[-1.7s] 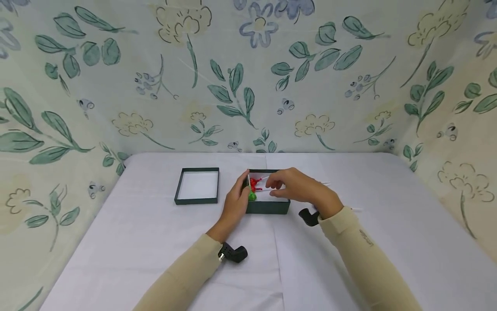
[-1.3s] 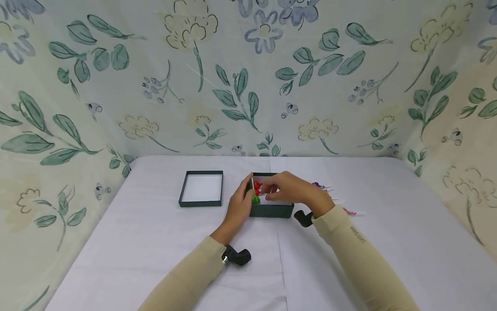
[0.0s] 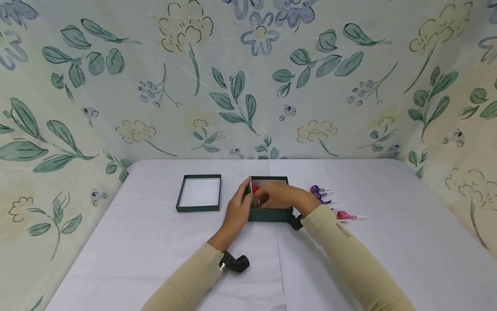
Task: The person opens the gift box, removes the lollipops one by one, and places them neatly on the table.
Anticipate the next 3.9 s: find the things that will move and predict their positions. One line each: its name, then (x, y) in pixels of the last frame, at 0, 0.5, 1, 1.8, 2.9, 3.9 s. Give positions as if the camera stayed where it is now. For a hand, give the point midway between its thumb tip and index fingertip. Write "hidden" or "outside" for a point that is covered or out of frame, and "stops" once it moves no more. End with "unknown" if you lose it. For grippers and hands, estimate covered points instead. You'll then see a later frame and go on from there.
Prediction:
pink lollipop: hidden hidden hidden hidden (258, 205) (262, 194)
right hand: (261, 209) (257, 210) (257, 210) (260, 211) (261, 207) (263, 196)

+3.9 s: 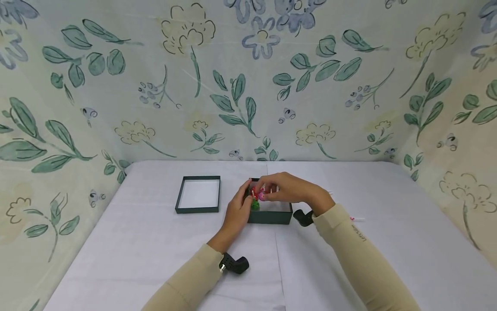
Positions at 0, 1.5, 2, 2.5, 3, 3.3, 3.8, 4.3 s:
pink lollipop: (262, 196) (304, 197) (317, 198) (328, 198) (337, 200) (337, 202) (337, 204) (337, 207)
right hand: (263, 197) (307, 200) (321, 199) (331, 198) (340, 201) (341, 203) (340, 205) (340, 207)

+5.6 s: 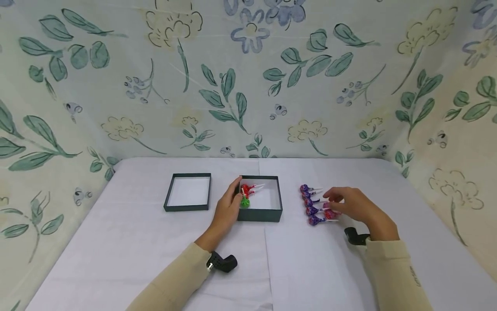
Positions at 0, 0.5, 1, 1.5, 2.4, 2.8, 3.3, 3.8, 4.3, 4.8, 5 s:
right hand: (330, 203) (327, 202) (318, 201) (308, 203) (270, 200) (257, 200) (250, 201) (249, 203) (251, 203) stops

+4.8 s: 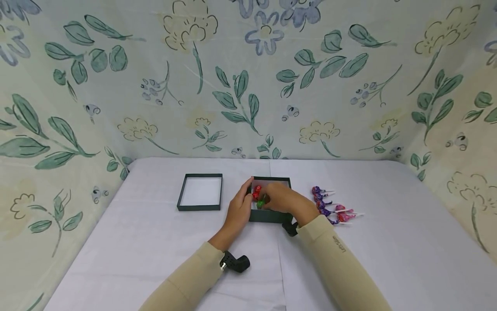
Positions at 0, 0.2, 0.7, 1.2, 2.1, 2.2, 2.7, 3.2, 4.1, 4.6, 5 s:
green lollipop: (261, 203) (261, 202) (261, 200) (264, 194) (297, 184) (300, 183) (315, 183) (324, 187) (335, 191) (339, 193) (339, 194)
right hand: (264, 207) (264, 208) (265, 204) (266, 196) (300, 188) (303, 188) (319, 186) (327, 191) (336, 194) (340, 195) (339, 197)

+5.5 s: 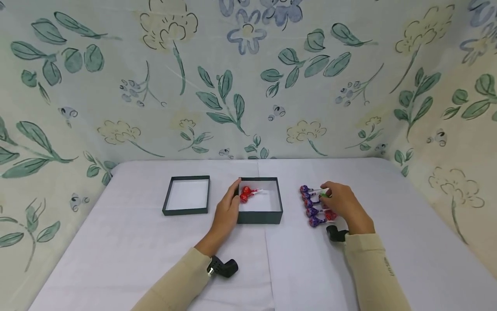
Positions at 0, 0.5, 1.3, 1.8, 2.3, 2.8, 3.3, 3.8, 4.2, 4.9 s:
right hand: (325, 194) (325, 196) (324, 192) (319, 187) (300, 190) (292, 188) (277, 182) (264, 181) (256, 183) (249, 193)

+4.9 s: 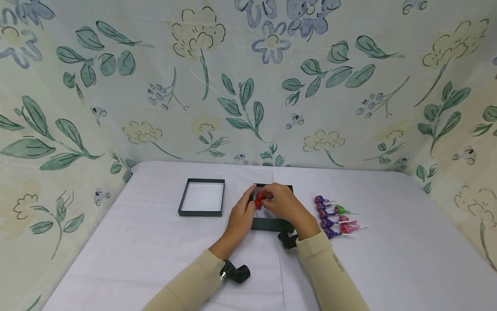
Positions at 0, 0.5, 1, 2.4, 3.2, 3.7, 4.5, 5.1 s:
red lollipop: (261, 198) (262, 199) (262, 199) (267, 197) (279, 186) (286, 185) (313, 185) (330, 186)
right hand: (264, 199) (263, 203) (262, 206) (266, 203) (282, 189) (288, 188) (316, 187) (333, 187)

